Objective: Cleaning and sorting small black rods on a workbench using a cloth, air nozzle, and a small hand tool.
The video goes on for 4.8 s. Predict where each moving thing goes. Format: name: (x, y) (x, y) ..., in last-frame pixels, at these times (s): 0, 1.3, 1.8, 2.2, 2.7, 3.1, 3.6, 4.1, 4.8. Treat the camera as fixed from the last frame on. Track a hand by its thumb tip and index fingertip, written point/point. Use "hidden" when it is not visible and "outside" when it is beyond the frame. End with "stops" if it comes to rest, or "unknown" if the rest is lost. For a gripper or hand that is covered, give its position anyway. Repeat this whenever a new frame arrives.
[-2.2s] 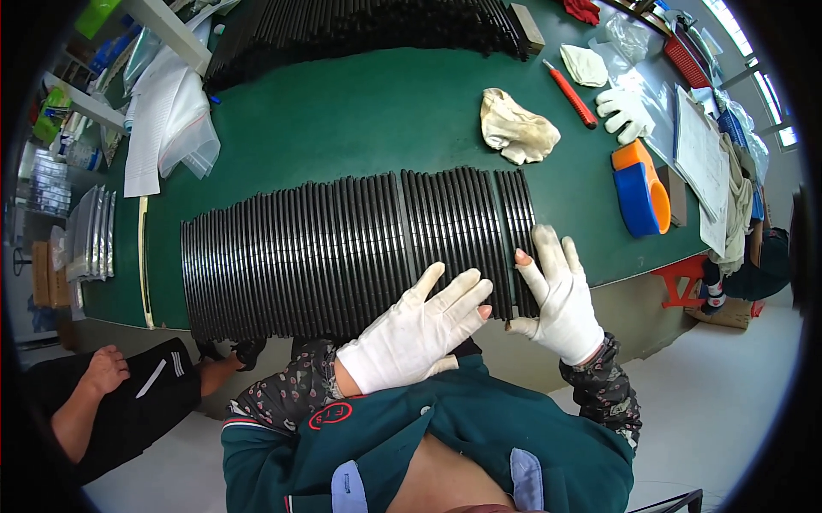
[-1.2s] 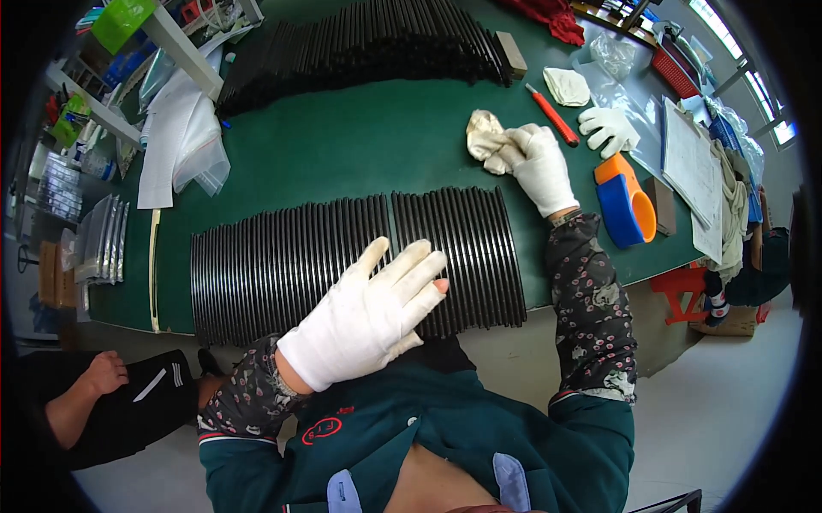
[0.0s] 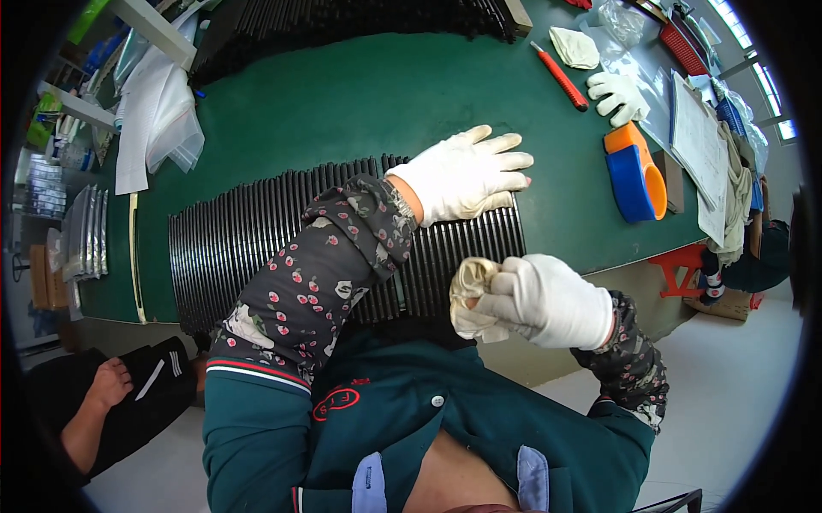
stained white cloth: (473, 299) (449, 232) (416, 260) (404, 259) (380, 243) (358, 230) (355, 253) (334, 211) (314, 277)
left hand: (504, 205)/(522, 181) (475, 345)/(509, 313) (485, 339)/(509, 317) (486, 340)/(510, 317) (476, 345)/(512, 316) (477, 349)/(508, 320) (474, 354)/(513, 320) (407, 351)/(423, 328) (413, 356)/(434, 333)
right hand: (499, 322)/(484, 307) (471, 260)/(454, 242) (439, 268)/(417, 260) (431, 269)/(407, 265) (402, 275)/(386, 262) (369, 254)/(354, 241) (379, 275)/(365, 266) (360, 235)/(351, 231) (336, 285)/(323, 277)

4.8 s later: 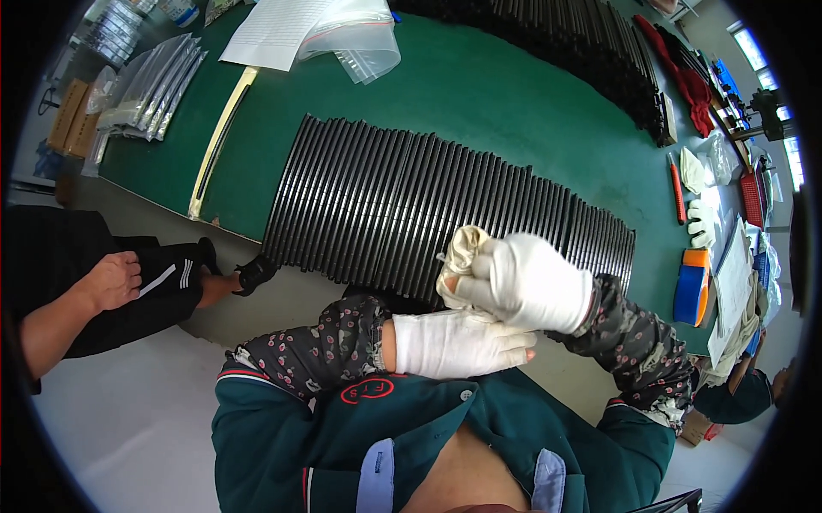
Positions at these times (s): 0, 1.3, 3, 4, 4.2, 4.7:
stained white cloth: (464, 264) (439, 201) (375, 175) (356, 169) (331, 211) (314, 169)
left hand: (505, 367)/(528, 352) (436, 338)/(453, 324) (387, 330)/(407, 314) (349, 312)/(360, 293) (350, 313)/(360, 293) (318, 285)/(317, 270)
right hand: (476, 280)/(471, 268) (444, 224)/(443, 209) (369, 214)/(373, 203) (365, 186)/(356, 183) (346, 201)/(336, 199) (326, 214)/(310, 197)

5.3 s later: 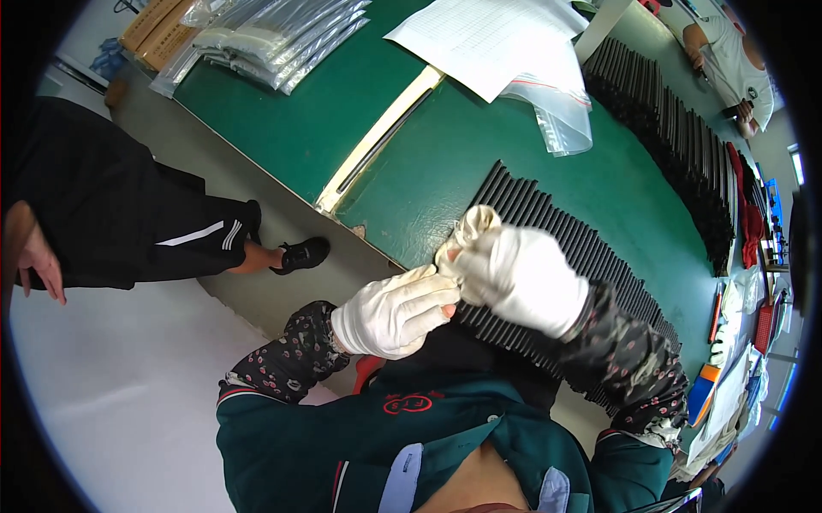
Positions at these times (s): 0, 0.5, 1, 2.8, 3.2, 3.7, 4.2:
stained white cloth: (466, 246) (448, 236) (552, 181) (570, 191) (600, 206) (509, 219) (585, 218)
left hand: (428, 316)/(446, 306) (422, 321)/(445, 309) (420, 314)/(450, 298) (449, 303)/(472, 293) (439, 305)/(470, 291) (451, 305)/(477, 294) (449, 301)/(477, 293)
right hand: (477, 254)/(474, 247) (463, 252)/(459, 246) (540, 171)/(522, 164) (565, 199)/(564, 182) (599, 210)/(596, 199) (504, 242)/(510, 234) (588, 218)/(580, 223)

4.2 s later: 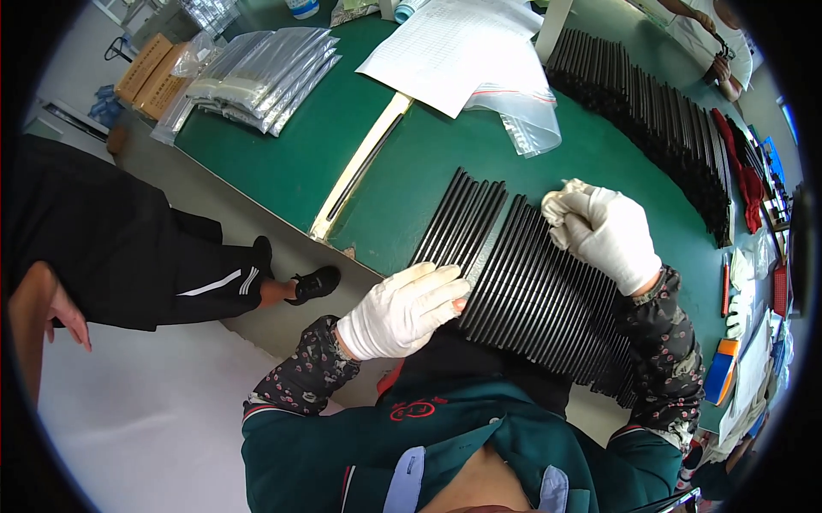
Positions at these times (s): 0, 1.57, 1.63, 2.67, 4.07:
stained white cloth: (561, 212) (602, 218) stops
red utility knife: (726, 286) (710, 266) (715, 277) (558, 296) (518, 248)
left hand: (443, 310)/(466, 298) (428, 307)/(463, 294) stops
right hand: (567, 212)/(560, 218) (717, 312)/(722, 302) (713, 302)/(717, 292) (566, 326)/(567, 301) (537, 283)/(539, 252)

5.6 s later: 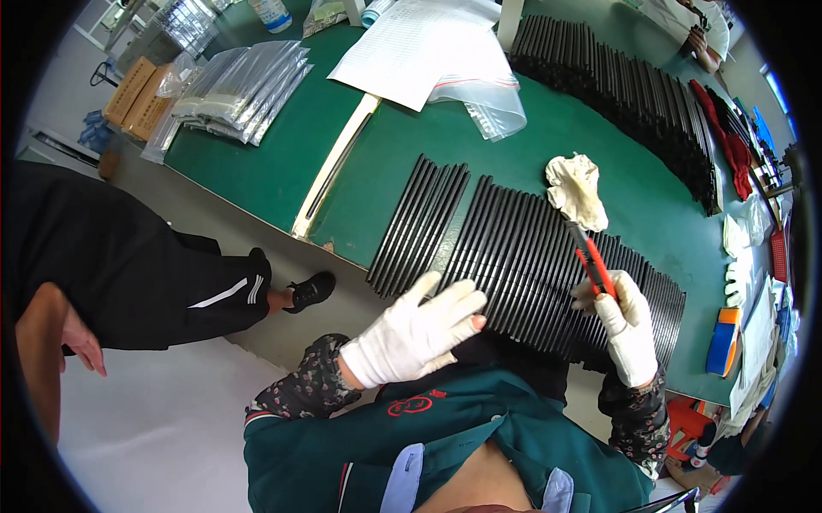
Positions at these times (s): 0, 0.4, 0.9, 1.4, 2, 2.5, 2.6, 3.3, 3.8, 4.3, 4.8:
stained white cloth: (575, 190) (575, 190) (575, 190) (575, 190) (569, 201) (552, 234) (538, 253) (550, 236) (474, 278) (497, 340) (623, 315)
red utility knife: (593, 264) (636, 275) (670, 268) (687, 227) (688, 236) stops
row of black rods: (527, 269) (527, 265) (521, 269) (533, 269) (530, 265) (530, 265) (530, 265) (530, 265) (530, 265) (530, 265) (550, 278)
left hand: (447, 363)/(478, 320) (486, 383)/(518, 347) (492, 376)/(523, 340) (498, 362)/(521, 340) (533, 358)/(541, 347) (529, 361)/(541, 352) (529, 358)/(538, 348) (508, 335)/(522, 316) unknown
right hand: (597, 293)/(587, 285) (634, 303)/(624, 294) (667, 293)/(660, 284) (687, 237)/(697, 222) (563, 202)/(567, 188) (544, 255)/(539, 248) (524, 276)/(520, 262) (561, 244)/(557, 206) (464, 312)/(459, 295) (515, 335)/(500, 322) (599, 323)/(594, 313)

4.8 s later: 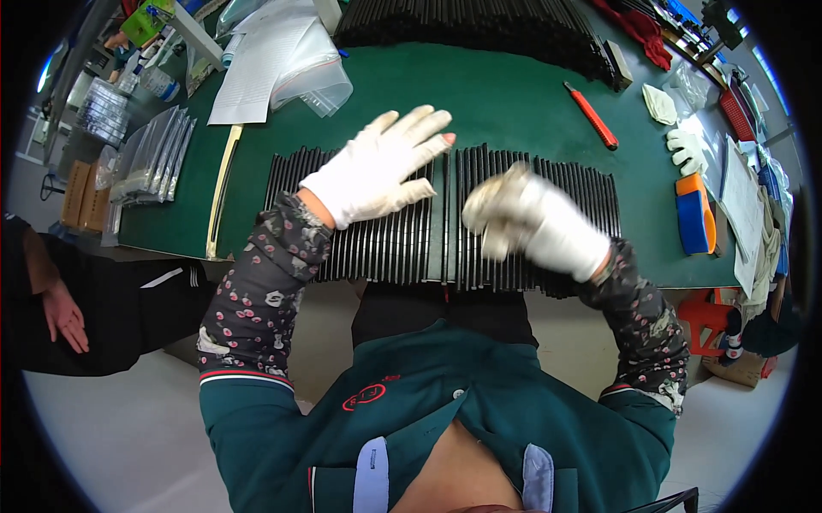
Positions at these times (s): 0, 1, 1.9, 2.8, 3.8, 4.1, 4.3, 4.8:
stained white cloth: (493, 215) (433, 309) (549, 211) (497, 239) (572, 230) (540, 308) (519, 305) (595, 246)
row of black rods: (439, 215) (433, 218) (443, 220) (444, 221) (467, 222) (457, 222) (460, 223) (468, 222)
left hand: (432, 197)/(444, 138) (477, 211)/(505, 174) (480, 227)/(509, 188) (491, 212)/(515, 168) (552, 216)/(580, 183) stops
right hand: (492, 238)/(475, 229) (448, 332)/(437, 326) (573, 225)/(554, 200) (492, 275)/(491, 278) (585, 247)/(575, 224) (550, 297)/(537, 290) (524, 335)/(517, 328) (606, 259)/(590, 237)

